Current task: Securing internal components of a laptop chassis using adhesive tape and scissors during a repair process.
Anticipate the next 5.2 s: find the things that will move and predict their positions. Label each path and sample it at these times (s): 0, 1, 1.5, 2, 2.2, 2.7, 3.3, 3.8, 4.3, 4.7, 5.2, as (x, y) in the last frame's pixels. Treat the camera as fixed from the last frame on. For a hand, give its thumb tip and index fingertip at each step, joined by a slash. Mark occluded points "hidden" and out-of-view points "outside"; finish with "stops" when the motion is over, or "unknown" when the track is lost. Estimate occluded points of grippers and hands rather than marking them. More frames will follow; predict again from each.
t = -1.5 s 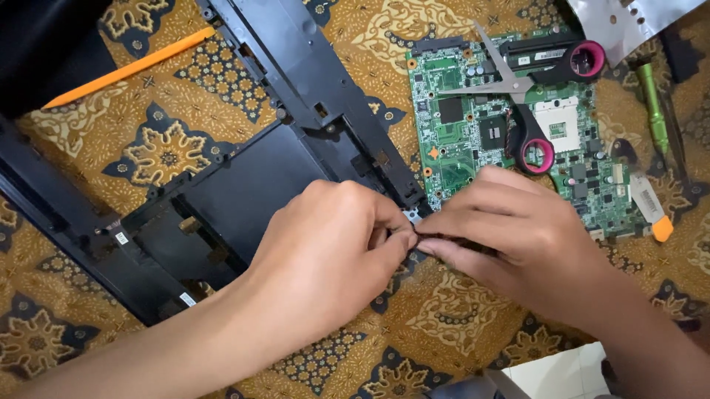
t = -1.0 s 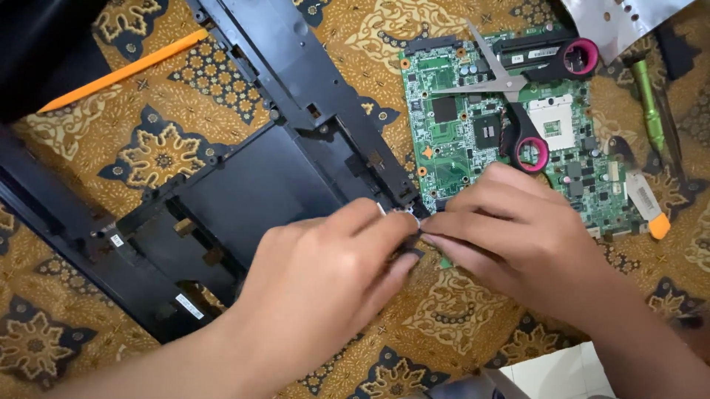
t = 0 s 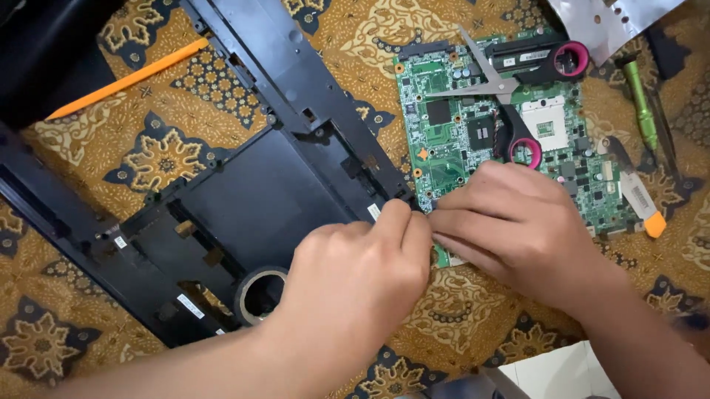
left hand: (388, 247)/(400, 262) (391, 249)/(392, 271) (398, 250)/(387, 248) (390, 257)/(378, 254) (390, 256)/(376, 257) (392, 256)/(377, 258) (392, 260)/(385, 244) stops
right hand: (426, 234)/(431, 221) (421, 231)/(427, 218) (411, 239)/(413, 232) (402, 248)/(404, 238) (404, 246)/(402, 240) (409, 243)/(400, 240) (418, 240)/(414, 236) (425, 244)/(418, 220) (419, 241)/(410, 233) (411, 241)/(401, 227) (409, 247)/(406, 231)

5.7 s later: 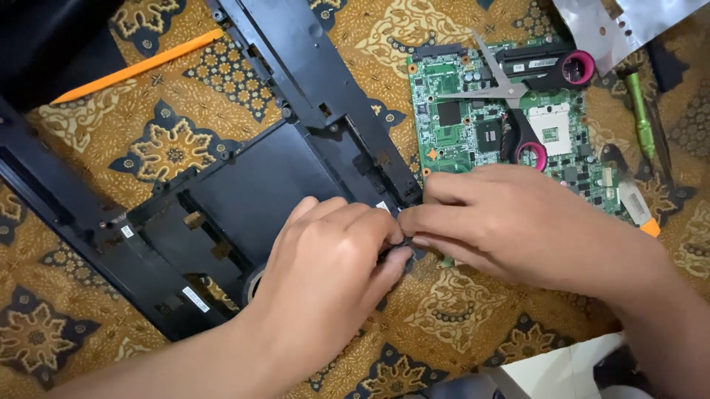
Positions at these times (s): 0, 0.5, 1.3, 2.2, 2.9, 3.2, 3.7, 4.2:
black laptop chassis: (243, 180) (243, 181) (241, 181) (221, 162) (226, 155) (221, 157) (223, 161) (227, 166)
small strip of black tape: (403, 242) (401, 241) hidden (434, 240) (436, 220) (433, 218) (435, 224) (424, 219)
left hand: (403, 254)/(387, 251) (403, 253)/(387, 246) (404, 231)/(392, 257) (425, 221)/(427, 258) (426, 214)/(436, 242) (424, 216)/(435, 250) (418, 224)/(428, 264) (412, 218)/(420, 247)
right hand: (426, 243)/(407, 228) (422, 242)/(413, 227) (422, 239)/(428, 231) (443, 247)/(441, 234) (443, 228)/(428, 227) (441, 227)/(428, 233) (442, 231)/(433, 239) (429, 225)/(434, 223)

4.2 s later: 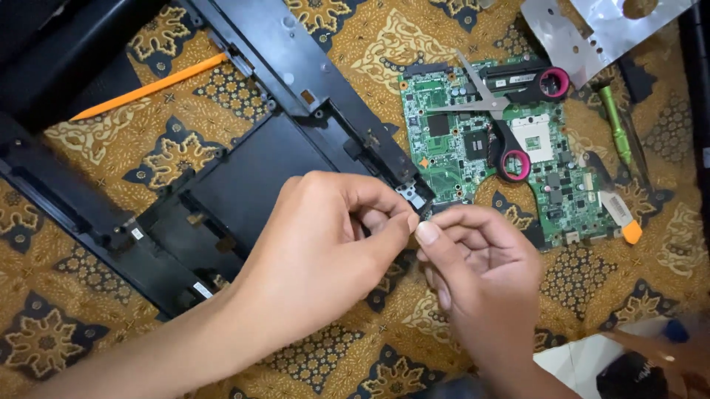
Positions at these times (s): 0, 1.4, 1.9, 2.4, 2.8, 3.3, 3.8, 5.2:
black laptop chassis: (236, 174) (239, 181) (239, 184) (238, 185) (238, 185) (231, 182) (230, 184) (219, 188)
small strip of black tape: (418, 221) (411, 229) (409, 234) (404, 236) (408, 238) (400, 236) (404, 245) (388, 231)
left hand: (407, 220)/(415, 247) (395, 236)/(417, 239) (394, 244)/(409, 242) (406, 246)/(412, 238) (404, 248)/(404, 248) (395, 244)/(400, 240) (397, 243)/(403, 233) (376, 254)/(375, 233)
right hand: (424, 227)/(428, 225) (418, 236)/(410, 234) (416, 241)/(401, 247) (416, 248)/(395, 249) (421, 260)/(399, 268) (414, 267)/(405, 231) (413, 264)/(406, 243) (411, 219)/(406, 206)

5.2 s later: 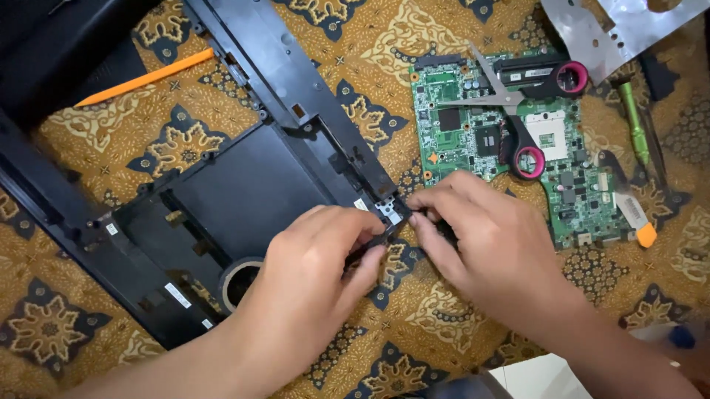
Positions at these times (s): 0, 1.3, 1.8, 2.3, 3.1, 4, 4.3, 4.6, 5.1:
black laptop chassis: (222, 181) (212, 177) (210, 176) (211, 179) stops
small strip of black tape: (393, 229) (387, 227) (387, 228) (377, 237) (372, 236) (380, 235) stops
left hand: (380, 253)/(379, 231) (362, 259)/(363, 253) (364, 262)/(364, 254) (368, 254)/(366, 253) (375, 251)/(360, 253) (382, 246)/(365, 244) (373, 243)/(365, 260) (372, 227)/(370, 252) (374, 233)/(366, 253)
right hand: (416, 218)/(412, 204) (398, 222)/(394, 214) (397, 224)/(394, 214) (398, 239)/(385, 237) (388, 249)/(386, 234) (400, 234)/(393, 226) (399, 234)/(393, 224) (400, 233)/(394, 223) (405, 233)/(393, 224)

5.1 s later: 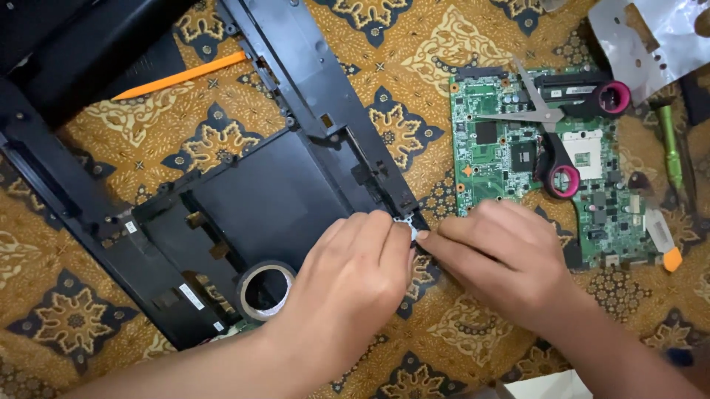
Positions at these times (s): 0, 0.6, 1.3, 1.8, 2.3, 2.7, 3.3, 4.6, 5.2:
left hand: (404, 243)/(394, 263) (392, 247)/(394, 256) (390, 252)/(396, 263) (401, 251)/(394, 259) (386, 249)/(388, 268) (382, 246)/(390, 269) (406, 254)/(396, 260) (408, 264)/(392, 267) (413, 254)/(399, 263)
right hand: (439, 247)/(426, 237) (428, 265)/(422, 254) (426, 260)/(425, 253) (425, 262)/(421, 245) (428, 262)/(422, 245) (423, 266)/(420, 248) (427, 268)/(420, 248) (432, 252)/(427, 236) (434, 254)/(425, 238)

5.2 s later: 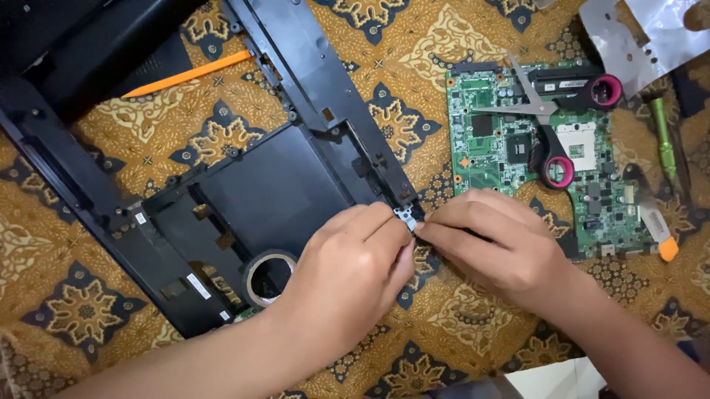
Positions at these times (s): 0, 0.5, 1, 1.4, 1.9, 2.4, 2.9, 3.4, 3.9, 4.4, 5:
small strip of black tape: (414, 235) (406, 240) (396, 239) (397, 238) (397, 241) (397, 243) (396, 245) (400, 242) (403, 239) (416, 237) hidden
left hand: (412, 244)/(398, 253) (408, 250)/(387, 249) (385, 265)/(386, 248) (384, 267)/(388, 245) (392, 263)/(389, 252) (389, 262)/(382, 259) (392, 257)/(379, 264) (394, 257)/(372, 274) (396, 257)/(385, 253) (405, 255)/(409, 238) (379, 261)/(403, 262)
right hand: (432, 242)/(423, 227) (429, 245)/(420, 233) (410, 247)/(410, 236) (413, 250)/(409, 236) (412, 250)/(404, 236) (424, 243)/(409, 232) (415, 246)/(408, 236) (402, 250)/(433, 257) (425, 250)/(434, 228) (441, 237)/(430, 228) (442, 238)/(431, 228)

